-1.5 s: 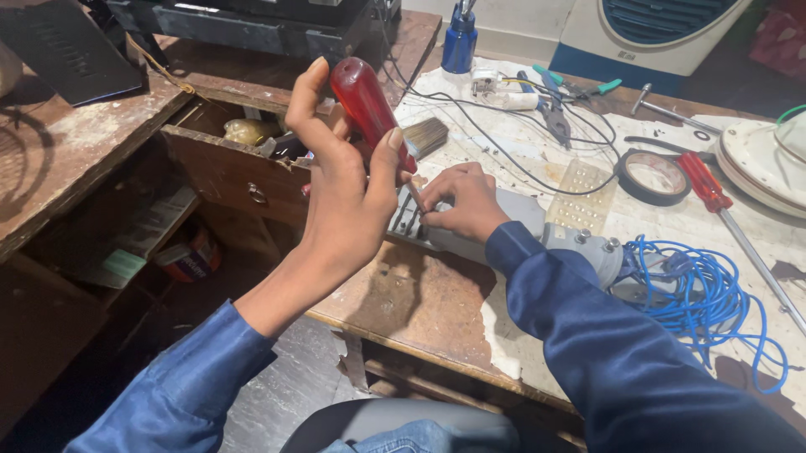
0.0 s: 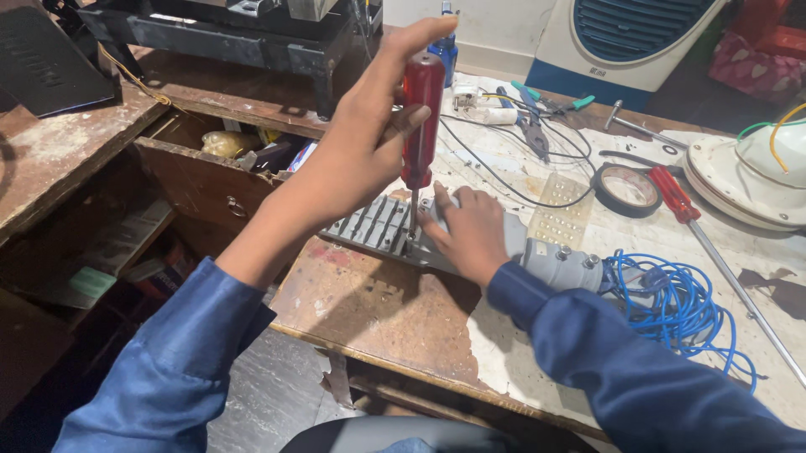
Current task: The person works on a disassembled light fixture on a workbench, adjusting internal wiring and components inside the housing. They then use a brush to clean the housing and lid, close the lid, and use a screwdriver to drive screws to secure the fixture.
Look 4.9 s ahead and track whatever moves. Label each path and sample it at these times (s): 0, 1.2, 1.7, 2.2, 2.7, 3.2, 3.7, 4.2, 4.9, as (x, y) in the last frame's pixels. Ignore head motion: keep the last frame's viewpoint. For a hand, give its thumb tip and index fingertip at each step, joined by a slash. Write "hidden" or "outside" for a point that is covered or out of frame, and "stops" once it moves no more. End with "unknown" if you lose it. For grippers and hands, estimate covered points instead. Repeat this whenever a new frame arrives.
red-handled screwdriver: (418, 148) (428, 153) (426, 147) (427, 147) (429, 148) (420, 114) (436, 104) (347, 264) (350, 277)
left hand: (416, 117)/(446, 32) (468, 61)/(469, 28) (457, 66)/(455, 30) (469, 81)/(459, 40) (467, 82)/(452, 32) (448, 42)/(436, 22) (416, 148)/(458, 116) (381, 243)/(417, 213) (397, 233)/(424, 206)
right hand: (421, 221)/(438, 185) (450, 276)/(437, 183) (447, 276)/(435, 184) (448, 276)/(437, 183) (449, 275)/(436, 182) (448, 274)/(434, 183) (437, 267)/(436, 187) (439, 258)/(431, 187) (442, 250)/(439, 176)

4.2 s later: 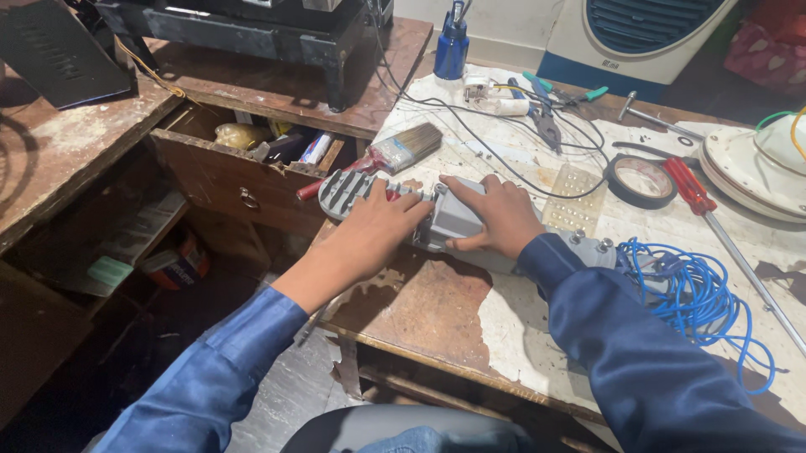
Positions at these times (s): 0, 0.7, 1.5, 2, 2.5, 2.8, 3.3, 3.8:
red-handled screwdriver: (359, 252) (362, 265) (366, 280) stops
left hand: (393, 232)/(428, 202) (408, 223)/(435, 196) (424, 209)/(428, 186) (423, 209)/(424, 190) (421, 205)/(432, 185) (421, 206)/(428, 186) (420, 213)/(423, 191) (416, 216)/(418, 194)
right hand: (449, 249)/(442, 178) (453, 240)/(451, 167) (451, 234)/(453, 163) (450, 232)/(451, 163) (452, 228)/(452, 163) (452, 228)/(453, 164) (448, 236)/(450, 171) (448, 236)/(448, 171)

